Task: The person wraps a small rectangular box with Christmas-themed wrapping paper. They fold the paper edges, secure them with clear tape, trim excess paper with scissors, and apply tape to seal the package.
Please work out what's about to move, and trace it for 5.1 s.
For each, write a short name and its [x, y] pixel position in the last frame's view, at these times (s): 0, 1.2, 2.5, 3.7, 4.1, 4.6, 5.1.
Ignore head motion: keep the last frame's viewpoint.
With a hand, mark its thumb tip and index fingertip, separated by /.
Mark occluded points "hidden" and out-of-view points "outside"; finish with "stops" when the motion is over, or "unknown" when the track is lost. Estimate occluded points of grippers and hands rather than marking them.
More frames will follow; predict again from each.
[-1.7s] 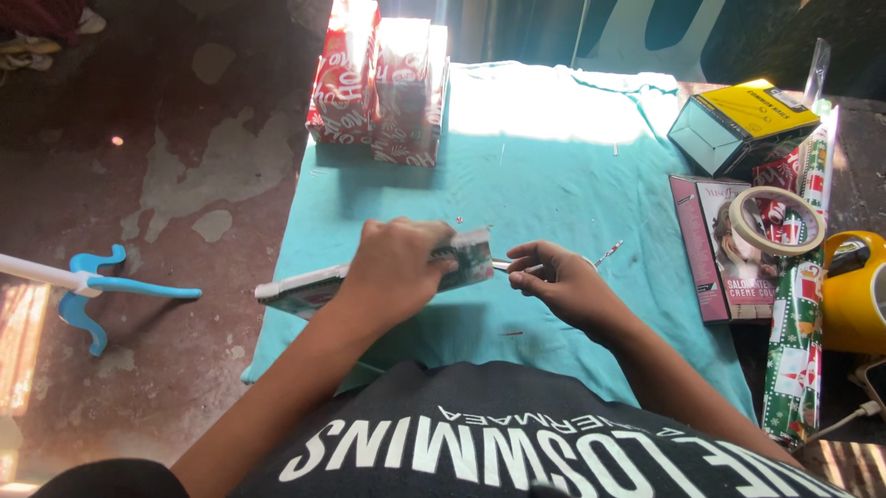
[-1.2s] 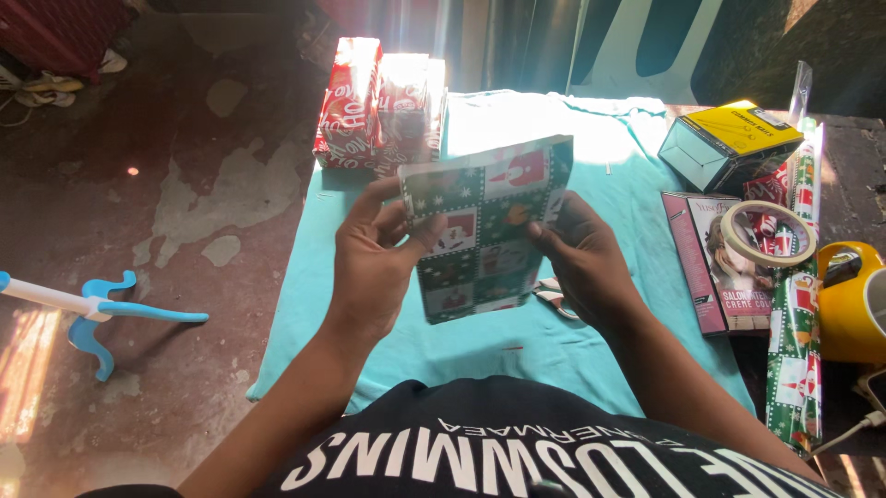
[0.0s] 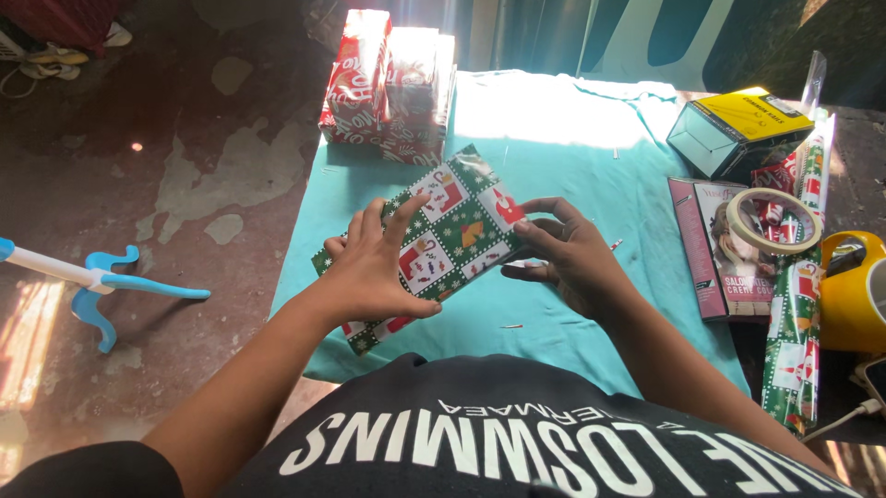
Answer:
flat box wrapped in green Christmas paper: [422, 249] [419, 293] [420, 301] [429, 301] [428, 301] [444, 311] [422, 305]
left hand: [430, 318]/[424, 197] [418, 327]/[433, 258] [416, 336]/[429, 270] [408, 300]/[439, 292] [404, 277]/[415, 310] [466, 289]/[462, 267] [504, 271]/[485, 271]
right hand: [520, 221]/[517, 212] [524, 262]/[536, 252] [532, 280]/[527, 273] [527, 255]/[536, 224] [520, 252]/[515, 237] [512, 260]/[524, 238] [530, 268]/[525, 272]

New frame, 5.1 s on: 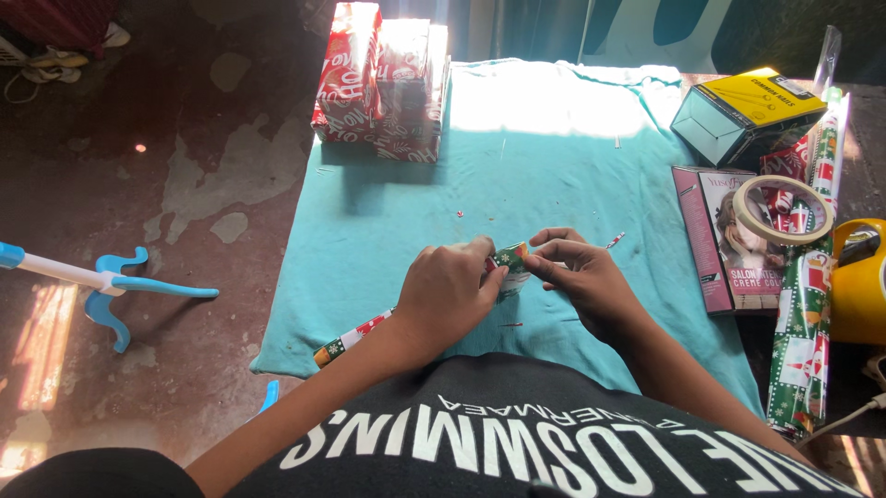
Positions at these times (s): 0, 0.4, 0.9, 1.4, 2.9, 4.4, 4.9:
flat box wrapped in green Christmas paper: [422, 304] [420, 307] [416, 311] [414, 310] [362, 239] stops
left hand: [504, 269]/[485, 269] [503, 272]/[491, 261] [512, 271]/[505, 270] [510, 274]/[508, 266] [430, 242]/[434, 224] [448, 265]/[447, 253] [452, 265]/[448, 253]
right hand: [531, 264]/[526, 268] [528, 255]/[516, 258] [521, 269]/[520, 263] [522, 270]/[517, 261] [570, 274]/[562, 261] [588, 277]/[554, 290] [591, 281]/[555, 289]

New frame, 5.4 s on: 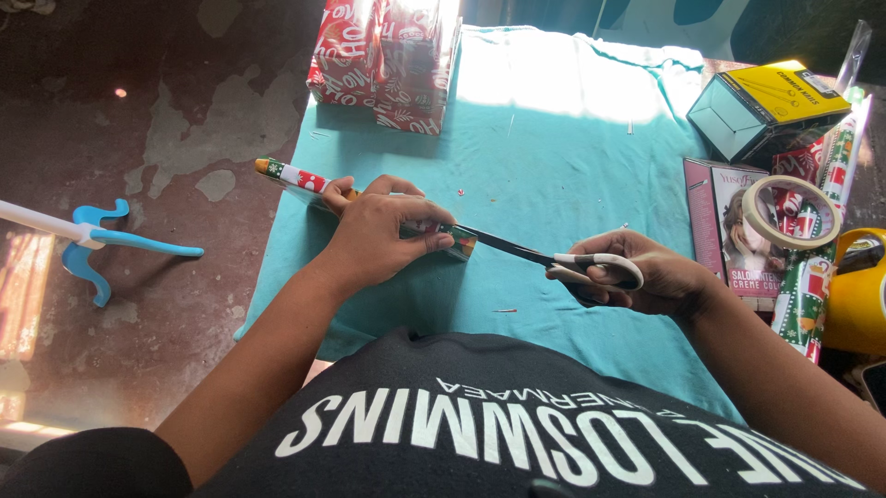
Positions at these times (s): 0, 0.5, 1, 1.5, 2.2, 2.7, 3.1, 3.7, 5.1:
flat box wrapped in green Christmas paper: [365, 209] [368, 208] [368, 209] [377, 199] stops
scissors with black and white handles: [551, 261] [552, 260] [566, 236] [569, 256] [557, 258] [558, 250] [565, 255] [553, 249] [545, 256]
left hand: [452, 242]/[451, 231] [454, 245]/[450, 230] [453, 248]/[452, 235] [454, 222]/[458, 208] stops
right hand: [592, 264]/[558, 270] [592, 267]/[559, 272] [613, 247]/[570, 253] [616, 270]/[576, 271] [598, 277]/[572, 275] [603, 267]/[572, 265] [613, 270]/[578, 268] [593, 267]/[568, 262] [584, 284]/[561, 258]

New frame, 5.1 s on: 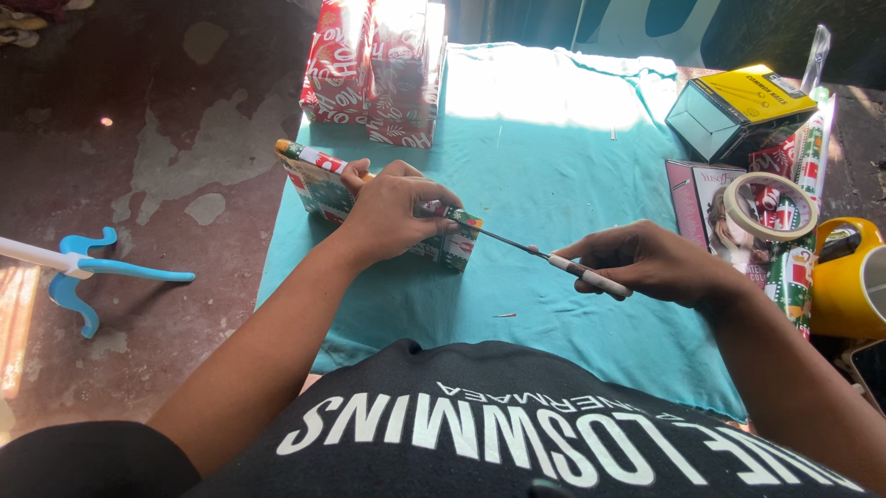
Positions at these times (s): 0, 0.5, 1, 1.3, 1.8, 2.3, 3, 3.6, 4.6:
flat box wrapped in green Christmas paper: [379, 205] [378, 205] [375, 205] [374, 180] [469, 179] [519, 197] [437, 201] [395, 250] [406, 232]
scissors with black and white handles: [544, 256] [542, 259] [577, 253] [602, 239] [579, 146] [576, 69] [656, 121] [603, 251] [602, 251]
left hand: [456, 228]/[460, 215] [455, 231]/[458, 215] [438, 230]/[449, 207] [415, 179]/[408, 151] [430, 183]/[411, 174] [484, 196]/[482, 147] [461, 178]/[454, 128] [439, 237]/[458, 189] [428, 228]/[462, 199]
right hand: [584, 282]/[559, 258] [580, 285]/[556, 262] [612, 282]/[588, 264] [617, 256]/[599, 262] [549, 194]/[568, 151] [544, 164]/[527, 109] [695, 156]/[621, 146] [667, 282]/[591, 265] [663, 286]/[603, 260]

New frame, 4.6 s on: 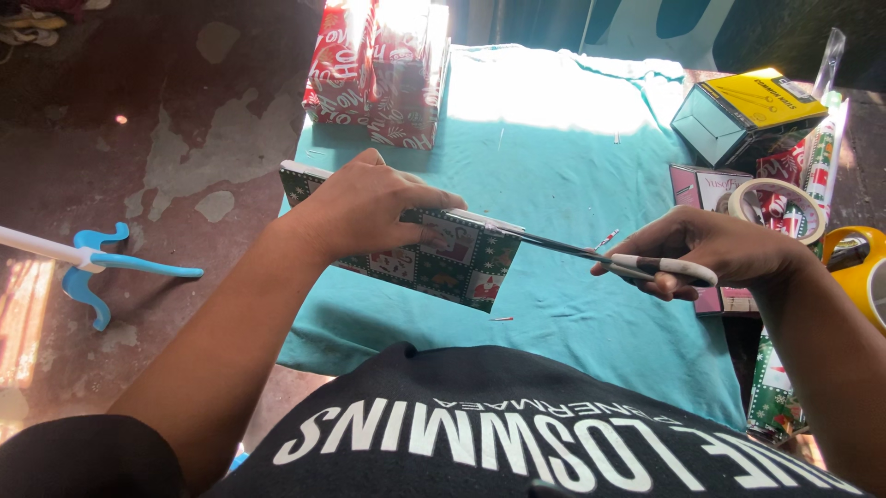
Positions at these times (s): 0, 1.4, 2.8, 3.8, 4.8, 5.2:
flat box wrapped in green Christmas paper: [404, 238] [403, 236] [384, 193] [392, 190] stops
left hand: [427, 234]/[460, 205] [435, 238]/[457, 207] [431, 224]/[427, 194] [436, 216]/[445, 202] stops
right hand: [660, 294]/[602, 267] [645, 298]/[604, 263] [682, 293]/[608, 285] [667, 295]/[605, 280] [660, 302]/[602, 279] [659, 297]/[603, 277]

